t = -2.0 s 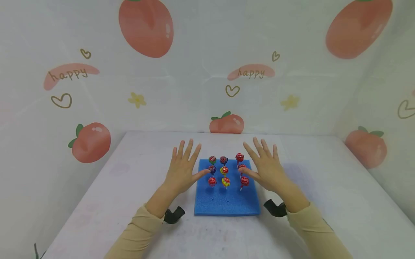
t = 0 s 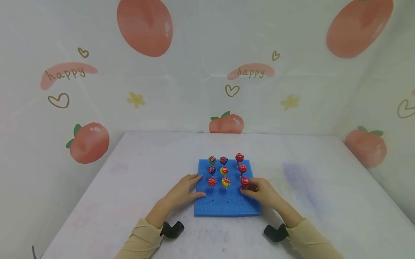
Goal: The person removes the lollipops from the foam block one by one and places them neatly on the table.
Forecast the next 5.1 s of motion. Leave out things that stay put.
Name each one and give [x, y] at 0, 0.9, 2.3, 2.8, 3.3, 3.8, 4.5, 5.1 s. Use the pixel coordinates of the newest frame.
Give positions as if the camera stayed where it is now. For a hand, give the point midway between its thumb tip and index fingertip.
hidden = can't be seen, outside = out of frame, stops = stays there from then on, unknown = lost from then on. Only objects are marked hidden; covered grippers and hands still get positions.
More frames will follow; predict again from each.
red lollipop: [244, 183] [244, 181] [261, 170] [265, 168] [265, 166] [258, 167] stops
right hand: [241, 193] [240, 189] [257, 180] [262, 178] [263, 178] [263, 179] stops

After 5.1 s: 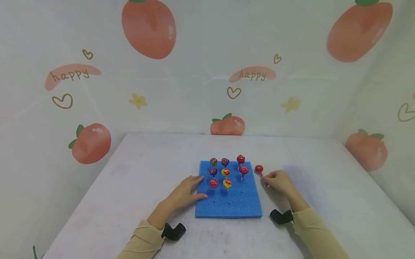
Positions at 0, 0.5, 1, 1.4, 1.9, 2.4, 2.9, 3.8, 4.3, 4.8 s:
right hand: [263, 184] [261, 184] [262, 179] [253, 177] [244, 179] [241, 180] [240, 179] [241, 179] [241, 176] [243, 174]

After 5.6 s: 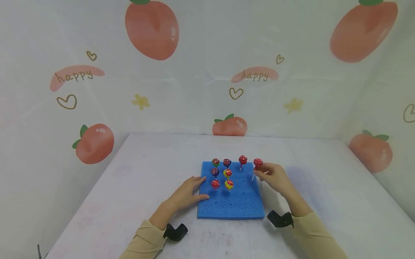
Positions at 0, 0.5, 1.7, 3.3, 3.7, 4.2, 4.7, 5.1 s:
red lollipop: [258, 163] [262, 163] [273, 164] [275, 168] [272, 169] [271, 170] stops
right hand: [253, 172] [257, 172] [268, 173] [273, 178] [272, 180] stops

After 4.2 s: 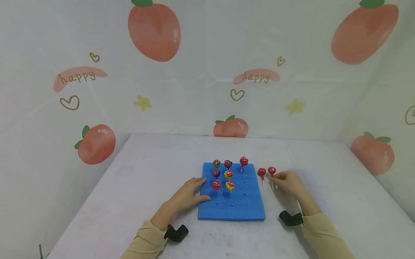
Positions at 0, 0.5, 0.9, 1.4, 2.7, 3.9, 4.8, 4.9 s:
right hand: [272, 182] [271, 182] [271, 182] [271, 183] [262, 175] [241, 168] [242, 165] [242, 165]

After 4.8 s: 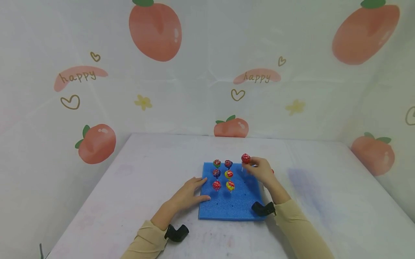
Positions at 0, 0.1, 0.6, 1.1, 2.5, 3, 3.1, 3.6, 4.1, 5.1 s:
red lollipop: [246, 159] [246, 159] [248, 160] [253, 161] [265, 166] [268, 167] [270, 167] [274, 167] [278, 167] [281, 168]
right hand: [242, 165] [243, 165] [244, 166] [249, 167] [261, 172] [266, 174] [267, 174] [272, 174] [275, 174] [279, 177]

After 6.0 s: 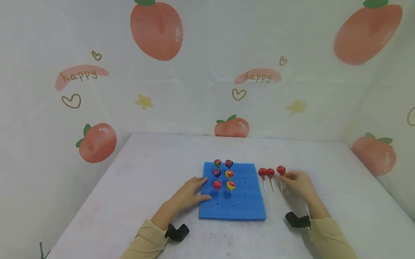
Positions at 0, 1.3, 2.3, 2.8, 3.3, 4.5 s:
right hand: [281, 180] [280, 182] [279, 183] [280, 183] [279, 183] [269, 177]

